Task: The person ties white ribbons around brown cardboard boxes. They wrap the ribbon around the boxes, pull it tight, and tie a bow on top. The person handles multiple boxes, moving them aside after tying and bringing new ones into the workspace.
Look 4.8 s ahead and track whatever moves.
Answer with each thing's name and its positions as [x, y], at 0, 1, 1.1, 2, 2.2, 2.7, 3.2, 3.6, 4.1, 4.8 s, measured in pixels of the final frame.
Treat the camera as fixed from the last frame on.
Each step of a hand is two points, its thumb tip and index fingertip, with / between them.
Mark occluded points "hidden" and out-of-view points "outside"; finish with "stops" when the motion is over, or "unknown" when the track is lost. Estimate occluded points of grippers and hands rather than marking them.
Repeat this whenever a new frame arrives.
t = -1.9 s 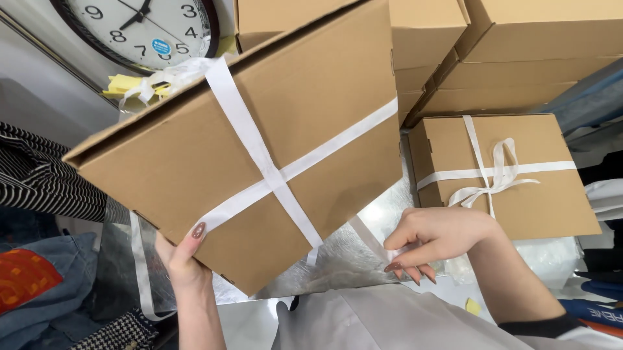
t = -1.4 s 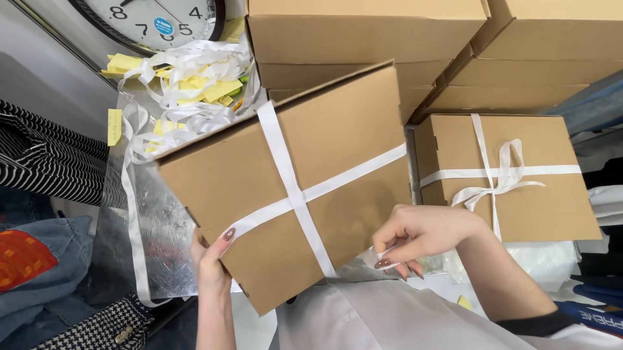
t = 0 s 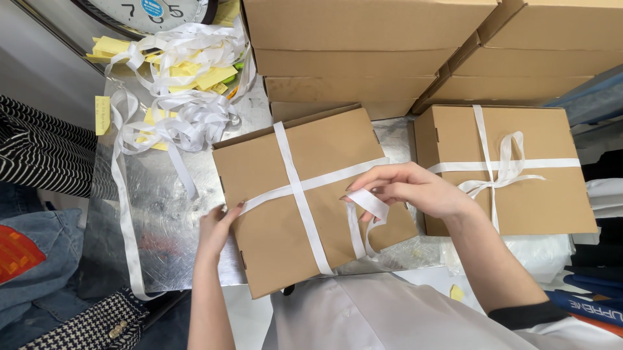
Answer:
white ribbon: [297, 189] [309, 184] [307, 183] [303, 188] [303, 189] [309, 182] [301, 189] [300, 191] [291, 190] [292, 188]
left hand: [258, 200]/[236, 201] [337, 204]/[345, 202] [330, 204]/[337, 202] [310, 205]/[307, 209] [303, 195]/[305, 198] [276, 192]/[266, 186] [279, 196]/[272, 194] [283, 200]/[274, 198] [284, 203]/[281, 197] [279, 192]/[279, 187]
right hand: [377, 190]/[350, 192] [338, 128]/[315, 85] [323, 116]/[306, 77] [323, 208]/[318, 202] [315, 219]/[312, 218] [303, 152]/[304, 156] [309, 168]/[314, 161] [300, 189]/[305, 185] [286, 140]/[287, 139] [292, 181]/[290, 186]

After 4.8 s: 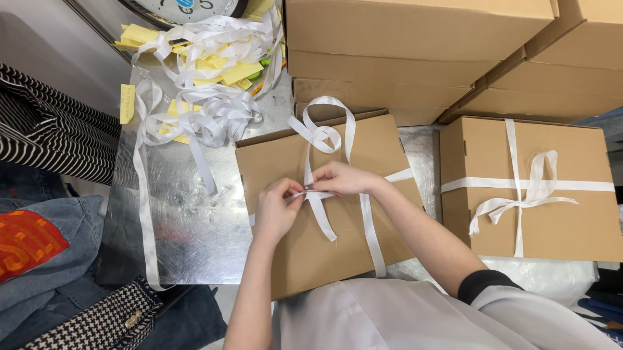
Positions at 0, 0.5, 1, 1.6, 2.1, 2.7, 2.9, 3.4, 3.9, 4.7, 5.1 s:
white ribbon: [313, 194] [315, 197] [312, 211] [327, 202] [317, 196] [305, 190] [305, 192] [311, 191] [337, 195] [341, 182] [341, 186]
left hand: [300, 198]/[301, 192] [318, 211]/[315, 218] [320, 230]/[322, 241] [326, 318]/[323, 327] outside [316, 348]/outside [318, 338]/[314, 344] [317, 328]/[309, 321] [329, 233]/[322, 232] [334, 187]/[326, 176] [334, 190]/[329, 189]
right hand: [315, 187]/[312, 192] [316, 194]/[312, 196] [321, 206]/[317, 203] [322, 202]/[334, 205] [320, 192]/[334, 198] [316, 183]/[324, 187] [324, 183]/[330, 182] [373, 193]/[382, 196] [369, 216]/[372, 213] [353, 155]/[358, 156] [383, 228]/[382, 238]

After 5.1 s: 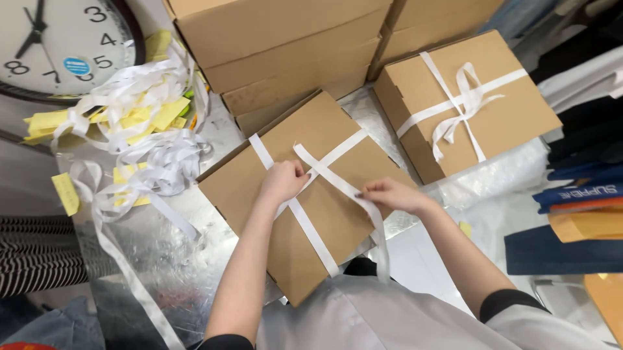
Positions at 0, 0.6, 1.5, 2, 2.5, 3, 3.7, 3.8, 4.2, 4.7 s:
white ribbon: [311, 175] [306, 180] [311, 174] [307, 164] [321, 169] [321, 175] [326, 187] [326, 188] [325, 189] [316, 186]
left hand: [308, 181]/[303, 183] [311, 175]/[312, 177] [308, 166]/[310, 174] [301, 154]/[301, 159] [293, 90]/[294, 100] [288, 198]/[280, 210] [318, 235]/[318, 245] [320, 234]/[323, 243] [339, 237]/[346, 249] [347, 239]/[349, 255]
right hand: [364, 194]/[368, 202] [368, 226]/[370, 231] [320, 172]/[317, 174] [320, 167]/[313, 166] [303, 136]/[302, 114] [279, 95]/[272, 95] [284, 126]/[289, 134] [282, 126]/[288, 134] [253, 110]/[259, 118] [234, 107]/[243, 115]

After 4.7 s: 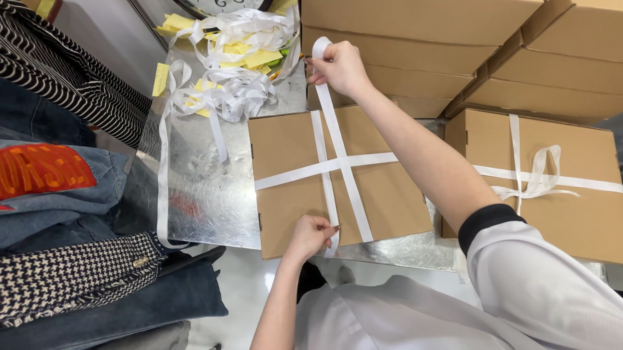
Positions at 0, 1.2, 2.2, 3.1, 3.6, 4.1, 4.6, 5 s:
white ribbon: [337, 163] [342, 173] [346, 147] [332, 133] [335, 132] [345, 131] [343, 136] [344, 146]
left hand: [338, 227]/[331, 240] [359, 194]/[363, 202] [319, 141]/[322, 127] [320, 119]/[323, 123] [324, 129]/[326, 136] [334, 140]/[342, 136] [338, 142]/[337, 146] [332, 144]/[336, 148]
right hand: [308, 60]/[311, 71] [338, 167]/[310, 160] [394, 106]/[371, 131] [382, 72]/[356, 107] [395, 29]/[359, 94] [376, 6]/[349, 77] [327, 5]/[318, 54] [338, 94]/[337, 77]

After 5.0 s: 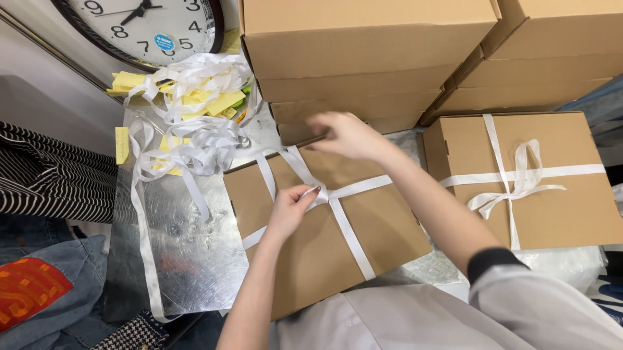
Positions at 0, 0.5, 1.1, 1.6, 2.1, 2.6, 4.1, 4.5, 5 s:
white ribbon: [329, 194] [326, 196] [325, 197] [321, 198] [324, 201] [337, 202] [345, 193] [339, 199] [339, 196]
left hand: [317, 194]/[322, 198] [322, 187]/[326, 200] [312, 197]/[318, 201] [312, 199]/[317, 203] [318, 199]/[320, 208] [314, 196]/[314, 201] [297, 194]/[295, 201] [279, 193]/[277, 197] [280, 190]/[273, 198]
right hand: [313, 147]/[308, 128] [338, 205]/[325, 195] [334, 207]/[322, 186] [328, 201]/[315, 190] [328, 204]/[334, 204] [372, 197]/[373, 200] [440, 187]/[449, 197] [435, 206]/[443, 212] [434, 196]/[438, 199]

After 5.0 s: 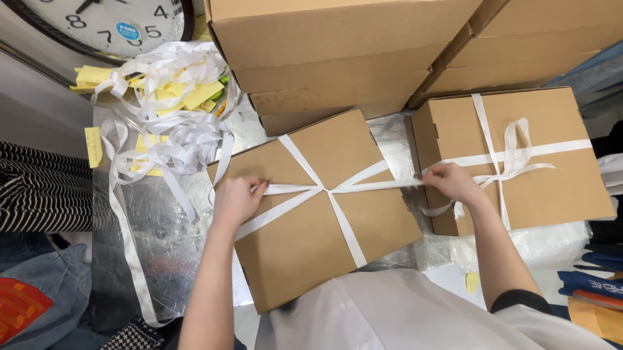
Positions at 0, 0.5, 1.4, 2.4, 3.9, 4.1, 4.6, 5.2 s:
left hand: [264, 187]/[257, 196] [269, 181]/[260, 189] [329, 193]/[321, 177] [326, 171]/[330, 191] [316, 170]/[330, 181] [318, 169]/[333, 180] [318, 169]/[331, 177] [302, 171]/[311, 185]
right hand: [423, 182]/[426, 185] [323, 182]/[314, 164] [312, 181]/[311, 182] [370, 197]/[371, 189] [337, 152]/[338, 178] [333, 171]/[334, 182] [325, 176]/[321, 178] [328, 170]/[325, 179]

